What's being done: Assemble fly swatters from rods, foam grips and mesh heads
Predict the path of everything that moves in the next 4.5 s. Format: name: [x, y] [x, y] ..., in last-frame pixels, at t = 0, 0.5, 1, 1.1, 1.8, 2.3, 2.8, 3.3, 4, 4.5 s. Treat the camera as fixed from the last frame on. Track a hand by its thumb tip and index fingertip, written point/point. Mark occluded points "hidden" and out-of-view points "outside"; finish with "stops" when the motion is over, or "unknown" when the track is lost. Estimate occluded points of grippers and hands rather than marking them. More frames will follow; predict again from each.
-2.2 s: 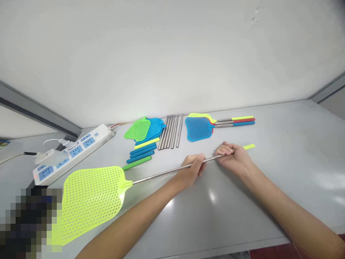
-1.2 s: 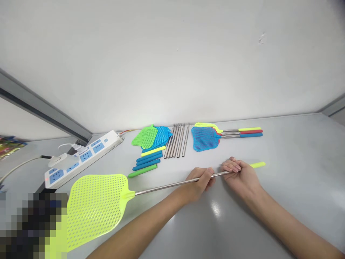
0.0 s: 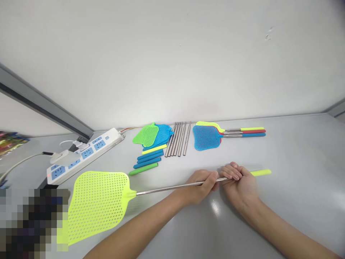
neon yellow fly swatter with metal rod: [164, 189] [164, 192] [164, 196] [164, 196] [166, 201] stops
right hand: [232, 167]/[239, 168] [231, 168]/[237, 169] [229, 168]/[236, 167] [229, 168]/[235, 167] [228, 165]/[234, 164] stops

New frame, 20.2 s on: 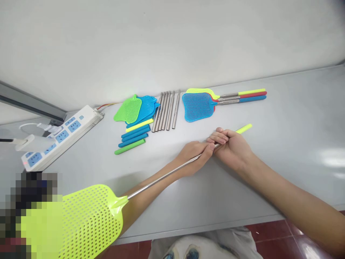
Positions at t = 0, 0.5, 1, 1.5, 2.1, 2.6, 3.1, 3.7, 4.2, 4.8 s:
neon yellow fly swatter with metal rod: [157, 181] [155, 177] [157, 176] [156, 164] [167, 153] [167, 160] [163, 151] [174, 159] stops
left hand: [214, 145]/[206, 160] [212, 144]/[205, 161] [213, 145]/[209, 161] [208, 137]/[199, 157] [200, 133]/[192, 151] [209, 138]/[200, 156] [199, 130]/[195, 153] [207, 140]/[199, 161] [210, 140]/[202, 162] [211, 140]/[201, 157]
right hand: [218, 135]/[225, 130] [218, 135]/[226, 135] [216, 135]/[224, 135] [227, 124]/[231, 120] [243, 122]/[250, 120] [231, 131]/[239, 130] [231, 127]/[236, 124] [239, 121]/[247, 120] [232, 129]/[240, 129] [232, 129]/[239, 127]

